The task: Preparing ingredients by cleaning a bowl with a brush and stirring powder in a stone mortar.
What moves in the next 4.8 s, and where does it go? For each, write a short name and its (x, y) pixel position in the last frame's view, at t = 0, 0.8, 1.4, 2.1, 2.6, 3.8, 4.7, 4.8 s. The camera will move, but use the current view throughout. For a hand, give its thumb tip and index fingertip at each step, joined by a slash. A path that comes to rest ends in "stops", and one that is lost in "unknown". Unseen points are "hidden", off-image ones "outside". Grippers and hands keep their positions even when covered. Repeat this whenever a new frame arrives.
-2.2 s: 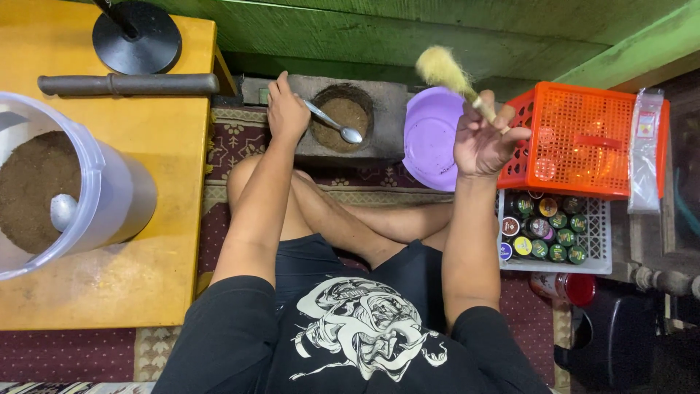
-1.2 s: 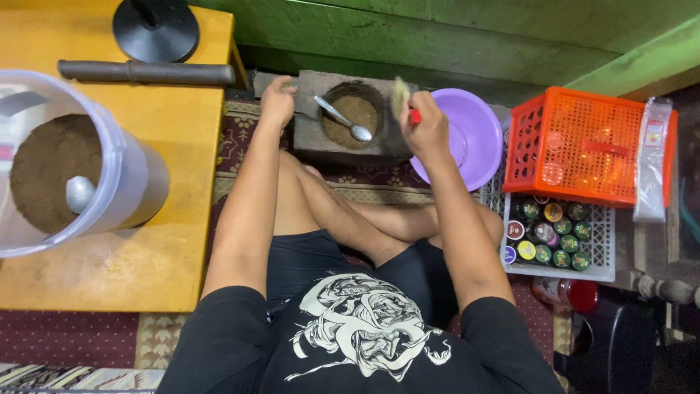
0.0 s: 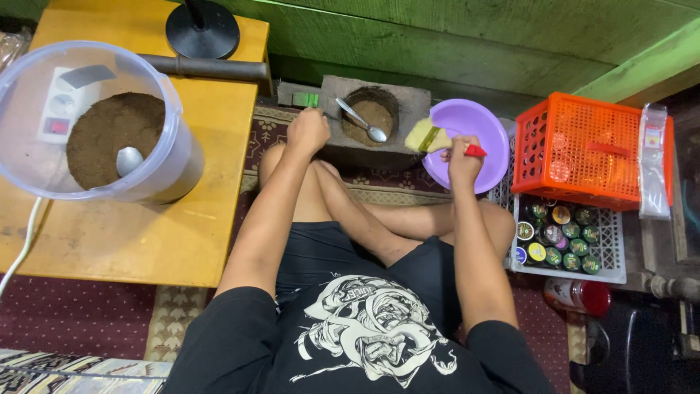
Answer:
paintbrush with red-tipped handle: (437, 141) (428, 127) (366, 96) (396, 127) (297, 94) (217, 105) stops
small metal spoon: (364, 124) (364, 124) (364, 124) (364, 124) (364, 124) (349, 103) (386, 136) (382, 131)
left hand: (324, 118)/(320, 117) (338, 127)/(325, 137) (330, 131)/(322, 114) (378, 142)/(377, 102) (296, 111)/(290, 96) (329, 99)/(321, 85) (336, 120)/(311, 94) (335, 117)/(311, 93)
right hand: (458, 139)/(455, 142) (456, 134)/(451, 131) (366, 110)/(364, 101) (409, 108)/(414, 101) (400, 132)/(400, 119) (359, 122)/(360, 109) (405, 154)/(402, 150) (399, 148)/(396, 143)

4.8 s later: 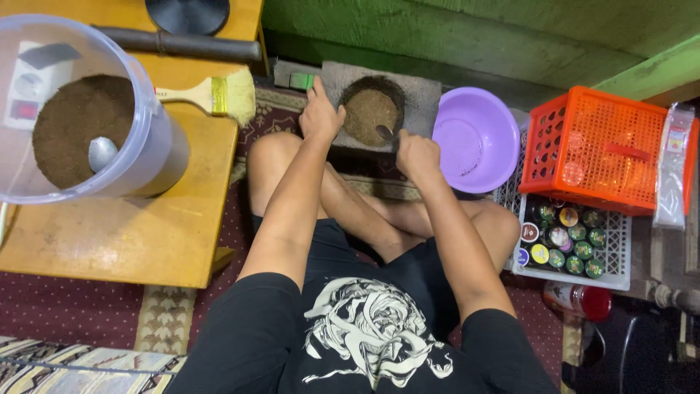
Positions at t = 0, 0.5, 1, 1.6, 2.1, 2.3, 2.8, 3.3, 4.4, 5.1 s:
small metal spoon: (390, 136) (367, 109) (381, 141) (410, 120) (414, 114) (416, 111) (410, 117) (415, 105) (395, 105) (395, 105)
left hand: (339, 108)/(315, 79) (340, 102)/(315, 82) (344, 105)/(316, 80) (341, 106)/(315, 76) (341, 103)/(315, 74) (341, 102)/(315, 74) (338, 100)/(312, 66) (325, 119)/(301, 106) (303, 112)/(300, 101) (334, 114)/(306, 87)
right hand: (407, 147)/(404, 140) (380, 120)/(375, 119) (396, 144)/(394, 140) (411, 136)/(406, 125) (412, 133)/(409, 122) (413, 131)/(411, 120) (410, 132)/(405, 121) (421, 105)/(419, 100) (433, 105)/(432, 98) (399, 128)/(422, 103)

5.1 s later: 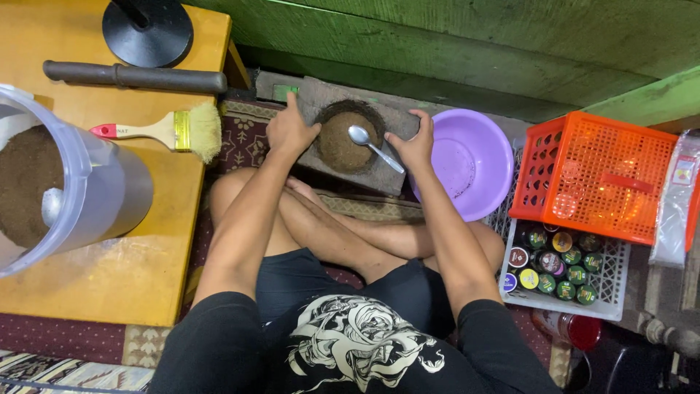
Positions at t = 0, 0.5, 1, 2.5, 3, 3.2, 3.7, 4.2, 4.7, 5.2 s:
rectangular stone mortar: (352, 136) (339, 122) (337, 118) (332, 107) (335, 107) (342, 112) (330, 115) (326, 112) (331, 110) (324, 113)
left hand: (317, 125)/(288, 97) (306, 98)/(299, 56) (314, 95)/(311, 54) (300, 61)/(293, 48) (303, 104)/(281, 78) (306, 105)/(293, 76) (296, 98)/(280, 91) (293, 96)/(280, 90) stops
right hand: (387, 138)/(411, 112) (375, 144)/(403, 135) (377, 149)/(398, 139) (377, 159)/(378, 134) (376, 145)/(378, 129) (373, 152)/(379, 135) (367, 158)/(367, 147) (338, 152)/(365, 125) stops

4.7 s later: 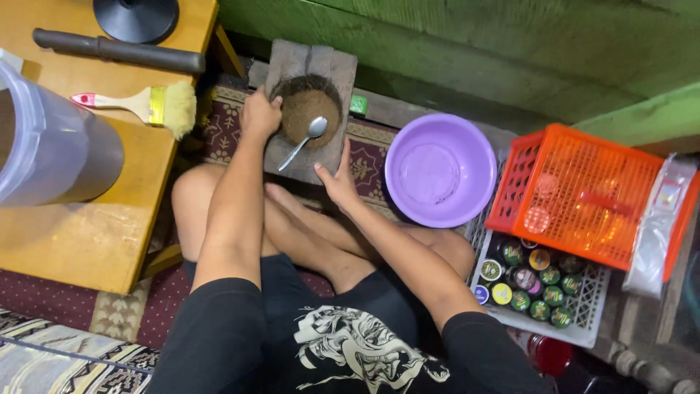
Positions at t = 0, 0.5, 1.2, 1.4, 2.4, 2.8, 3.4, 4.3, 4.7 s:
rectangular stone mortar: (308, 113) (305, 114) (309, 115) (310, 117) (301, 118) (310, 126) (308, 126) (295, 127) (297, 126)
purple plastic bowl: (441, 170) (441, 170) (441, 170) (441, 170) (441, 170) (441, 170) (441, 170) (439, 176) (399, 164)
left hand: (279, 98)/(262, 89) (277, 99)/(260, 90) (282, 117)/(274, 97) (278, 116)/(269, 101) (299, 118)/(271, 93) (272, 106)/(268, 111) (266, 103)/(255, 108) (280, 123)/(269, 91) (267, 110)/(273, 93)
right hand: (312, 160)/(345, 132) (308, 157)/(342, 131) (313, 157)/(347, 133) (315, 148)/(346, 129) (333, 165)/(345, 161) (331, 152)/(350, 153) (324, 152)/(346, 150) (479, 196)/(489, 198) (429, 202)/(430, 181)

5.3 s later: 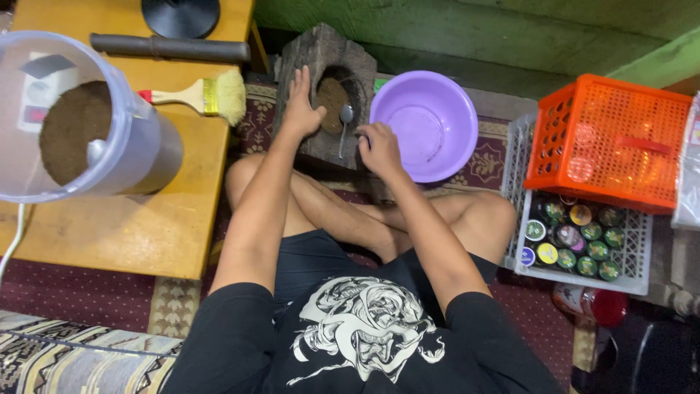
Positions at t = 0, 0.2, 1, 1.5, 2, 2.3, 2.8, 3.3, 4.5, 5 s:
small metal spoon: (345, 127) (347, 123) (345, 110) (344, 94) hidden hidden hidden hidden hidden hidden
left hand: (319, 112)/(304, 67) (322, 111)/(311, 66) (315, 86)/(307, 68) stops
right hand: (365, 136)/(358, 128) (345, 143)/(345, 131) (351, 124)/(348, 125) (350, 108)/(350, 90) (334, 122)/(323, 92) (355, 139)/(326, 123) (341, 137)/(321, 113) (351, 107)/(342, 79) (347, 145)/(326, 122) (341, 117)/(331, 86)

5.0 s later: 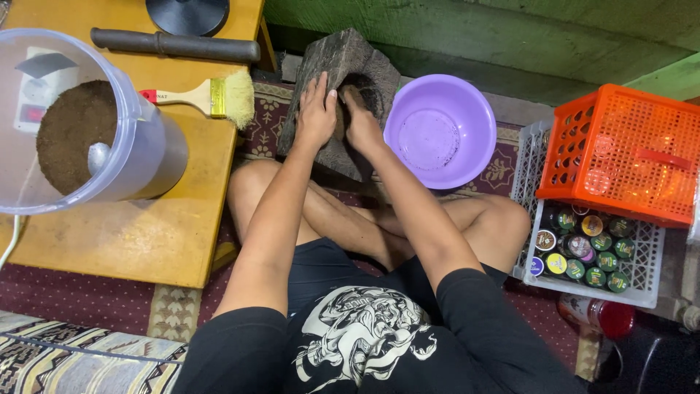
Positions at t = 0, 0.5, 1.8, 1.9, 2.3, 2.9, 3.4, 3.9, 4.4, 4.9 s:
right hand: (356, 124)/(348, 92) (374, 128)/(360, 100) (361, 152)/(344, 132) (363, 157)/(345, 141) (368, 118)/(358, 92) (369, 122)/(358, 95) (365, 157)/(345, 136) (367, 136)/(357, 105) (376, 123)/(374, 118) (368, 155)/(353, 135)

